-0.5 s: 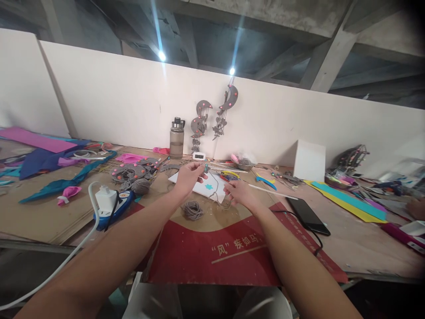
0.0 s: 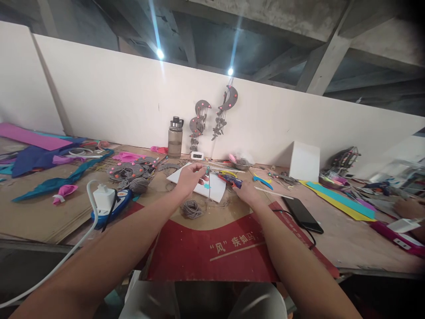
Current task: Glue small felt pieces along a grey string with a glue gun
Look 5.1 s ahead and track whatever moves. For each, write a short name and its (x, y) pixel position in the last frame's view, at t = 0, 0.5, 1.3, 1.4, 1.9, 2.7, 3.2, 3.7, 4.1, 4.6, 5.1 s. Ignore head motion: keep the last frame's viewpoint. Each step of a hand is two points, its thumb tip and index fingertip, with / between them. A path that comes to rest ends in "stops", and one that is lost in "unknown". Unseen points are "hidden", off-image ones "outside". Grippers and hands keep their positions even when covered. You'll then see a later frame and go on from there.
blue hot glue gun: (235, 183) (252, 167) (229, 165) (228, 166) (225, 168) stops
small grey and teal felt piece: (207, 170) (207, 171) (201, 166) stops
left hand: (208, 168)/(207, 171) (209, 170)/(207, 171) (201, 165)/(199, 167) stops
right hand: (235, 188)/(239, 186) (243, 178)/(244, 175) (226, 175)/(226, 167) (224, 177)/(223, 171) (222, 180)/(221, 167) stops

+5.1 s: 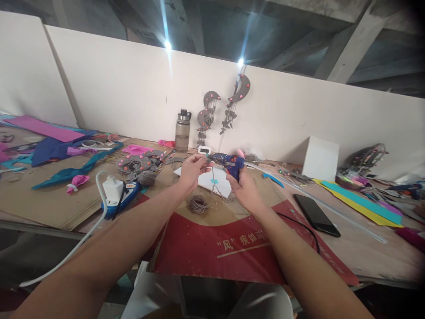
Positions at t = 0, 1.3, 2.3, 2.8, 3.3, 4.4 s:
blue hot glue gun: (233, 165) (247, 172) (256, 185) stops
small grey and teal felt piece: (209, 159) (199, 154) (222, 167) (223, 170) (224, 173) (230, 172)
left hand: (210, 157)/(205, 159) (200, 153)/(197, 155) (219, 167)/(219, 170) (221, 169)/(221, 172) (222, 173)/(222, 175) (213, 171)/(212, 178)
right hand: (230, 175)/(231, 163) (245, 174)/(245, 181) (226, 173)/(229, 171) (229, 171)/(230, 174) (229, 172)/(229, 171) (234, 170)/(234, 175)

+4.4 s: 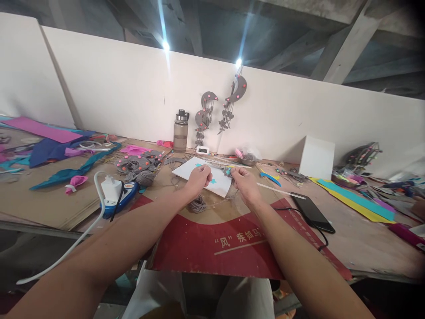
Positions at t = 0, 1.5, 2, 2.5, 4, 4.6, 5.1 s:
small grey and teal felt piece: (227, 171) (227, 171) (229, 171) (227, 172) (220, 177) stops
left hand: (210, 171)/(209, 177) (206, 171)/(209, 168) (213, 166)/(213, 164) (204, 160)/(202, 171) (213, 170)/(212, 173) (207, 162)/(204, 173) (202, 162)/(204, 164)
right hand: (231, 169)/(231, 174) (231, 173)/(230, 176) (233, 172)/(231, 175) (231, 173)/(229, 176) (226, 179)/(224, 179) stops

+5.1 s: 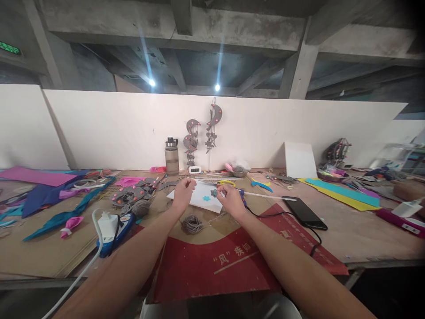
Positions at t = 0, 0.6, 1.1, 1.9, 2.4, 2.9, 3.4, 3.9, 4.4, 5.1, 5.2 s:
left hand: (193, 183)/(196, 184) (194, 180)/(196, 186) (200, 186)/(200, 183) (196, 185)/(195, 183) (198, 182)/(196, 182) (197, 182)/(193, 183) (201, 184)/(201, 184) (212, 193)/(212, 192) stops

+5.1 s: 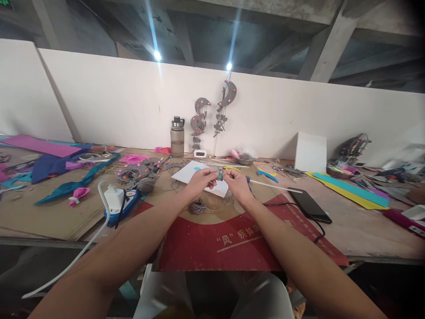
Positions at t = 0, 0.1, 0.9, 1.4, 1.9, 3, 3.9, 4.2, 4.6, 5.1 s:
blue hot glue gun: (248, 180) (248, 180) (248, 180) (248, 180) (248, 180) (248, 180) (240, 179) (240, 179) (243, 173) (241, 171)
small grey and teal felt piece: (220, 175) (220, 175) (219, 174) (191, 156) (177, 154) (187, 154) (209, 175) (218, 179) (194, 164) (187, 163)
grey string bundle: (197, 206) (197, 206) (197, 206) (196, 205) (202, 198) (210, 201) stops
left hand: (219, 174)/(218, 177) (219, 174)/(219, 176) (219, 174)/(218, 175) (191, 156)/(189, 157) (177, 152)/(174, 155) (187, 154)/(184, 155) (209, 175)/(209, 176) (215, 180)/(216, 180) (191, 166)/(191, 166) (187, 168)/(187, 169)
right hand: (223, 175)/(223, 178) (224, 174)/(223, 177) (222, 174)/(221, 175) (219, 176)/(218, 178) (270, 154)/(255, 156) (213, 191)/(209, 195) (242, 183)/(245, 184) (243, 188)/(244, 183) (243, 181)/(244, 180) (237, 179)/(239, 177)

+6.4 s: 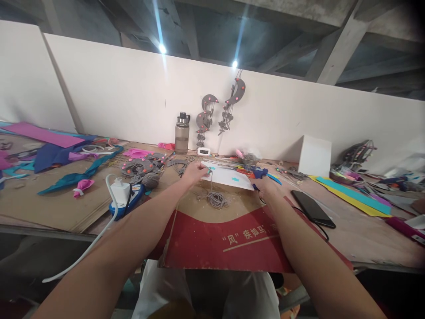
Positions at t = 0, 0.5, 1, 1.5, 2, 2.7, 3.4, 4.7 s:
blue hot glue gun: hidden (264, 175) (259, 165) (245, 162) (244, 165) (243, 164) (239, 165) (234, 169)
small grey and teal felt piece: (209, 169) (215, 177) (208, 178) (209, 177) (210, 177) (216, 180) (214, 171) (213, 168)
left hand: (211, 171)/(209, 171) (217, 176)/(213, 174) (212, 176)/(207, 175) (210, 175)/(208, 175) (211, 177)/(210, 177) (213, 179)/(215, 180) (215, 170)/(214, 171) (212, 167)/(211, 169)

